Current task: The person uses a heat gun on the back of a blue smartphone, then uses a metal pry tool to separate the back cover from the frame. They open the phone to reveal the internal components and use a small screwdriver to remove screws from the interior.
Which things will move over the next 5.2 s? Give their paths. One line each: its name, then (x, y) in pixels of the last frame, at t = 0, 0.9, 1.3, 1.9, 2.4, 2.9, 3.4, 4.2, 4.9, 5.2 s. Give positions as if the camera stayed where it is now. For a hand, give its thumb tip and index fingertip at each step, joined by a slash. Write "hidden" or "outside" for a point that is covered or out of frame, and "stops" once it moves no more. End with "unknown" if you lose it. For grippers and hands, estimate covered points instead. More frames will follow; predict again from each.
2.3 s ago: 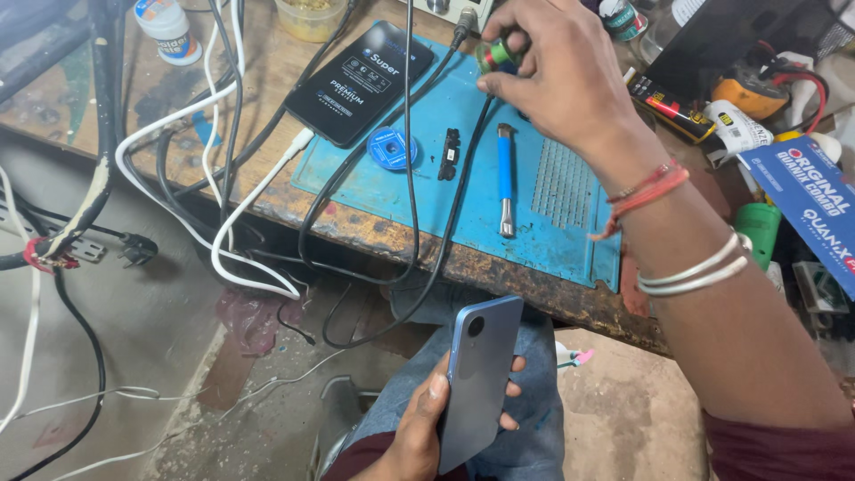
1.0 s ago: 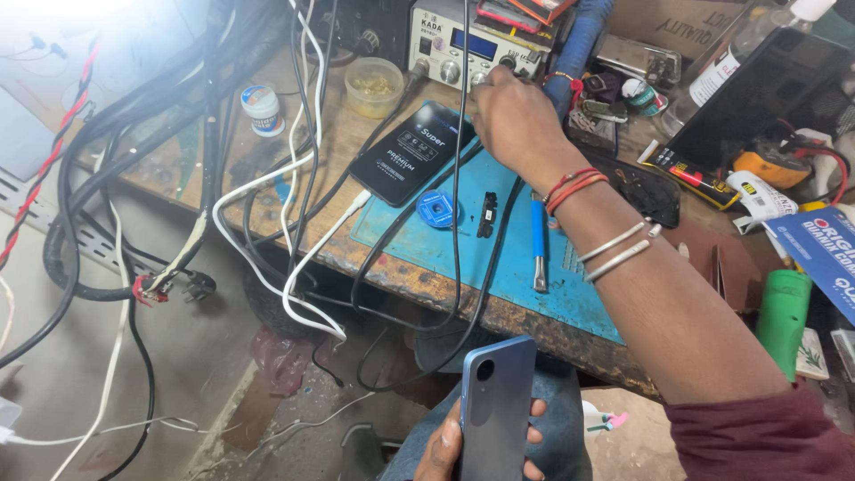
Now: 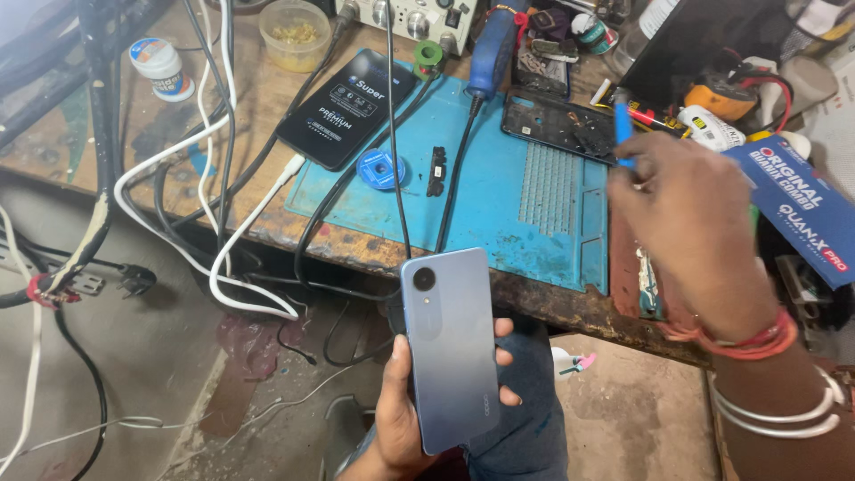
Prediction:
blue Oppo smartphone: (452, 350) (573, 363) (543, 365) (491, 220) (511, 237) (505, 236) (505, 235) (509, 231) (496, 160) (498, 179)
blue-handled metal pry tool: (624, 134) (703, 183) stops
broken razor blade: hidden hidden hidden hidden hidden (639, 218) (640, 226) (622, 256) (582, 295) (569, 293)
left hand: (396, 335)/(470, 304) (559, 381)/(498, 309) (563, 394)/(524, 285) (527, 250)/(488, 170) (539, 268)/(493, 184) (530, 266)/(486, 182) (529, 265)/(482, 183) (533, 263)/(484, 179) (498, 177)/(501, 134) (523, 216)/(500, 127)
right hand: (619, 183)/(626, 161) (603, 409)/(618, 383) (556, 426)/(587, 400) (722, 363)/(740, 358) (661, 230)/(683, 193) (652, 232)/(668, 192) (658, 228)/(656, 185) (628, 274)/(639, 252) (592, 310)/(602, 291) (574, 314)/(593, 293)

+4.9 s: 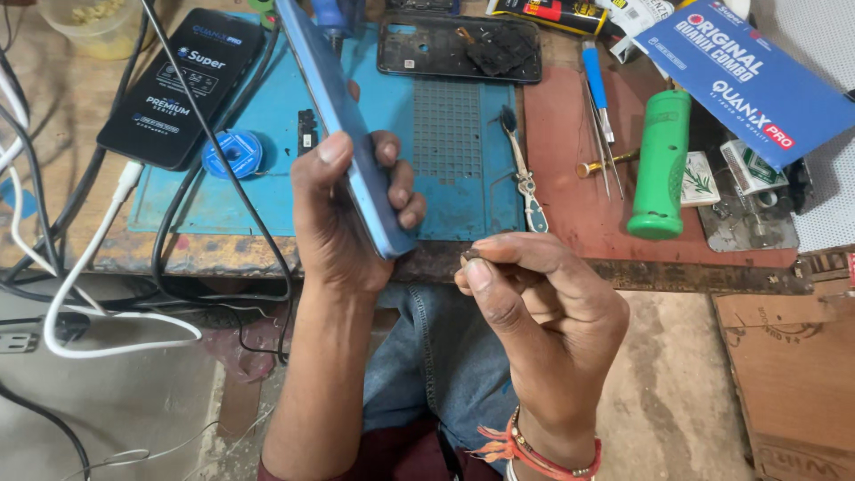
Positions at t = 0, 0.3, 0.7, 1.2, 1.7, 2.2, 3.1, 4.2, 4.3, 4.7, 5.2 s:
blue Oppo smartphone: (343, 120) (343, 143) (386, 149) (368, 142) (356, 143) (370, 145) (392, 154) (395, 151) (395, 148) (411, 189) (431, 248)
broken razor blade: (469, 257) (454, 258) (448, 257) (458, 258) (456, 259) (459, 265) (467, 271) (495, 210) stops
left hand: (331, 142)/(356, 86) (362, 184)/(344, 79) (429, 213)/(345, 86) (424, 204)/(314, 94) (433, 202)/(297, 95) (442, 216)/(314, 88) (434, 217)/(350, 90) (439, 208)/(350, 91) (437, 209)/(347, 91) (438, 213)/(367, 122) (425, 213)/(412, 216)
right hand: (481, 272)/(489, 246) (464, 280)/(478, 252) (455, 279)/(469, 250) (453, 271)/(473, 252) (446, 268)/(466, 253) (445, 286)/(471, 260) (471, 278)/(477, 254) (515, 256)/(528, 228) (522, 259)/(535, 229) (552, 418)/(558, 400) outside

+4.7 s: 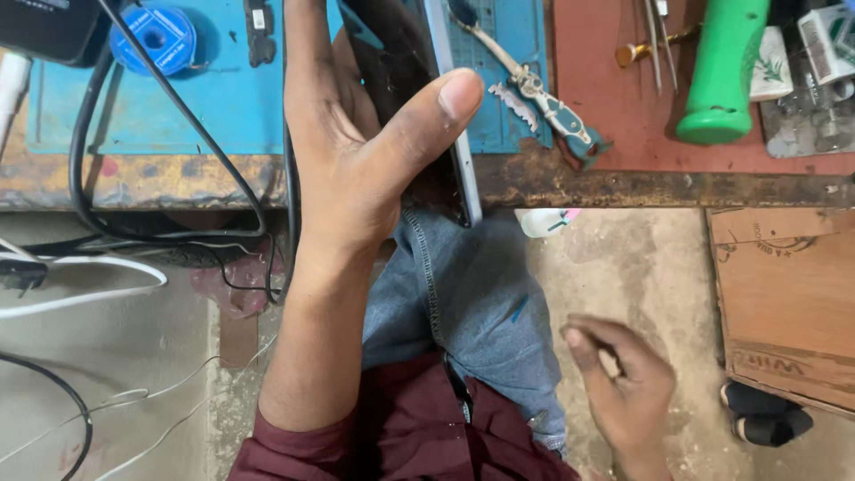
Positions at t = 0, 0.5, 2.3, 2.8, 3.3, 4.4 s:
blue Oppo smartphone: (421, 67) (448, 154) (461, 169) (457, 182) hidden (467, 178)
bunch of keys with ejector pin: hidden (536, 424) (539, 434) (563, 446) (593, 404) (484, 321)
left hand: (462, 98)/outside (440, 103)/(422, 111) (477, 111)/(461, 91) (479, 122)/(461, 81) unknown
right hand: (570, 342)/(575, 324) (544, 478)/(550, 451) outside/(551, 480) outside/(561, 471) (589, 437)/(629, 412) (474, 342)/(495, 329)

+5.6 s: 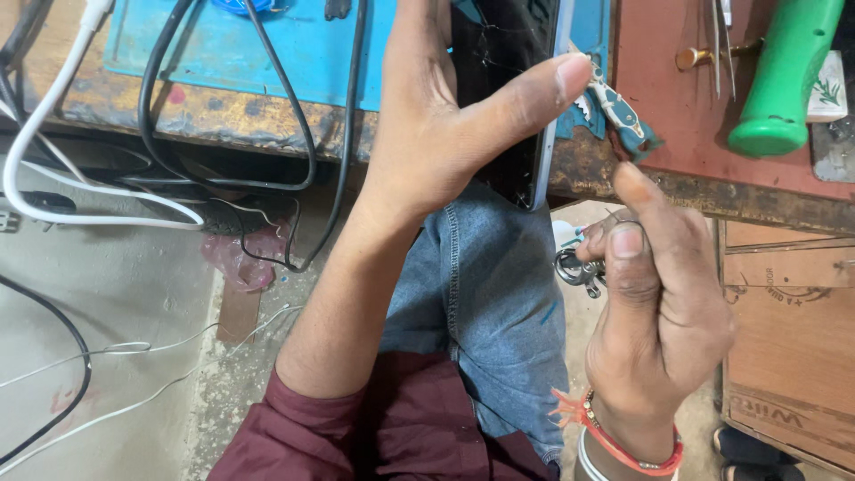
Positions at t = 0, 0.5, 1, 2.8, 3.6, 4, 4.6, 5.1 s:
blue Oppo smartphone: (514, 60) (535, 63) (544, 64) (517, 26) (566, 33) (564, 39) (557, 42) (555, 43)
bunch of keys with ejector pin: (583, 265) (577, 231) (588, 236) (659, 55) stops
SIM tray with red SIM card: hidden hidden hidden hidden (596, 149) (594, 150) (622, 153) (697, 126)
left hand: (569, 80)/outside (589, 110)/outside (599, 123)/outside (601, 61)/outside (609, 103)/outside stops
right hand: (621, 228)/(632, 186) (587, 184)/(616, 166) (580, 165)/(612, 158) outside (610, 147)/(616, 115) (615, 140)/(612, 123) (669, 148)/(661, 134) (714, 131)/(725, 130)

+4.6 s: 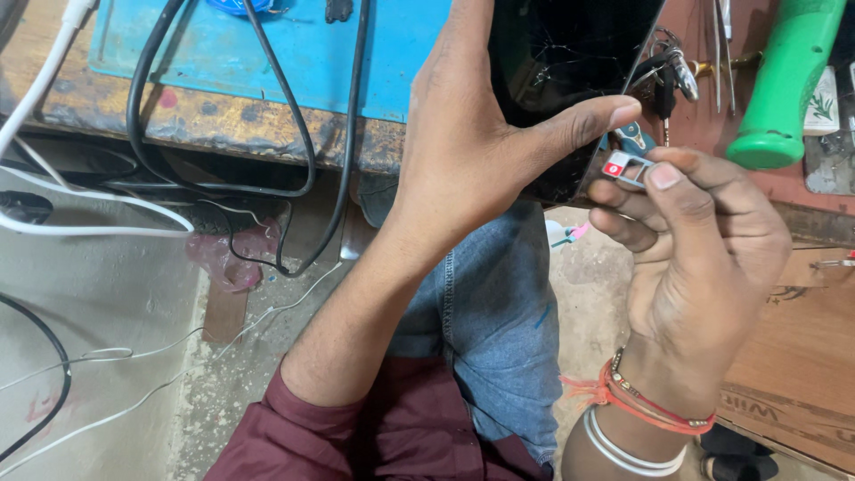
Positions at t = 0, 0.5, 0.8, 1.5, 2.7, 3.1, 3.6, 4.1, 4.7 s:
blue Oppo smartphone: (568, 60) (566, 61) (551, 60) (554, 70) (582, 221) (536, 278) (501, 330) (489, 341) (425, 333)
SIM tray with red SIM card: (625, 168) (696, 142) (690, 137) (690, 146) stops
left hand: (619, 119)/outside (617, 124)/outside (613, 115)/outside (610, 123)/outside (575, 336)/(518, 132) (527, 374)/(488, 202) (465, 388)/(490, 254) (451, 396)/(486, 268) (352, 363)/(443, 233)
right hand: (672, 165)/(664, 151) (712, 147)/(723, 147) (704, 139)/(719, 145) (591, 197)/(609, 171) (642, 267)/(735, 178) (636, 293)/(654, 262) (599, 365)/(599, 319) (580, 378)/(576, 306) (487, 375)/(511, 360)

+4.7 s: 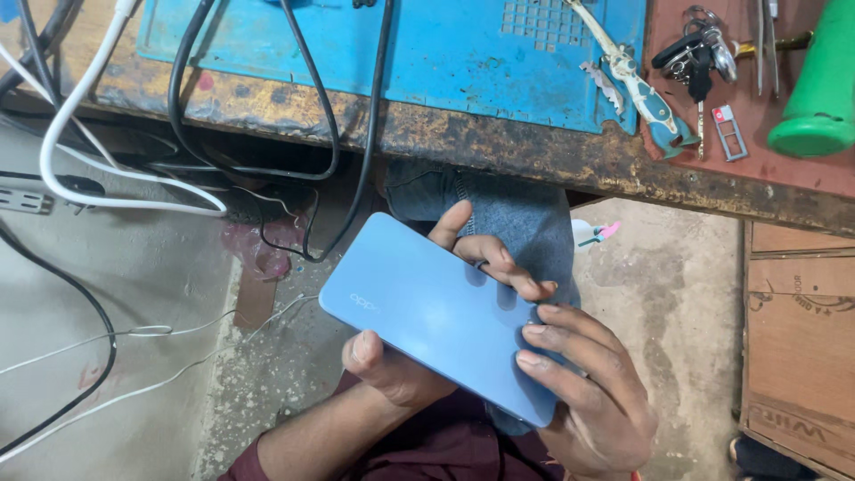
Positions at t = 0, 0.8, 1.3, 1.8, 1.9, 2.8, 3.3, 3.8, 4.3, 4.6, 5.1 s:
blue Oppo smartphone: (441, 318) (460, 319) (469, 308) (485, 323) (486, 329) (483, 353) (501, 359) (494, 370) (530, 414) (520, 364) (478, 314)
left hand: (366, 341)/(462, 218) (383, 317)/(478, 193) (351, 255)/(430, 165) (369, 275)/(476, 188) (367, 276)/(477, 198) (414, 255)/(518, 260) (439, 260)/(545, 278) (416, 289)/(534, 318) (450, 356)/(546, 370) (450, 343)/(559, 317) (470, 329)/(503, 182)
right hand: (504, 364)/(528, 350) (529, 379)/(546, 365) (511, 417)/(507, 412) (617, 313)/(645, 366) (592, 306)/(601, 358) (633, 415)/(621, 328) (606, 365)/(597, 326) (610, 409)/(592, 346) (603, 385)/(589, 346) (639, 340)/(626, 301) (586, 364)/(585, 313)

